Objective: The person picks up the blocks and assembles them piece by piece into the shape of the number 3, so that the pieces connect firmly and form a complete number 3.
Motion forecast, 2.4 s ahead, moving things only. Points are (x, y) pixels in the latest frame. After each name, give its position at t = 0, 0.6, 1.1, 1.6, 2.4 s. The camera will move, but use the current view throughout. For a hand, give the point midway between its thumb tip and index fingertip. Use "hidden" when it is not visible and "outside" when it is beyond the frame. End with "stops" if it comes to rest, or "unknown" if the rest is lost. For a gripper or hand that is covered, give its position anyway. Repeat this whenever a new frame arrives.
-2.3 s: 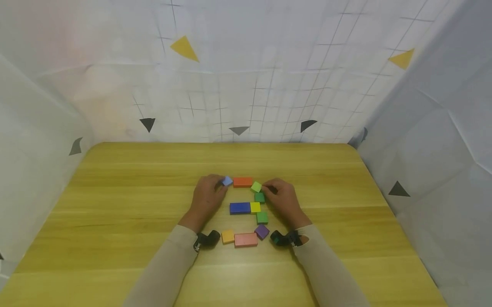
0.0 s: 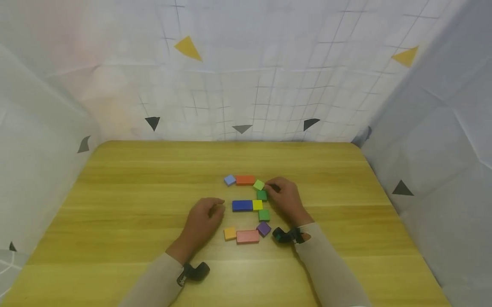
left hand: (229, 206) (230, 222) (233, 231) (232, 236) (232, 237)

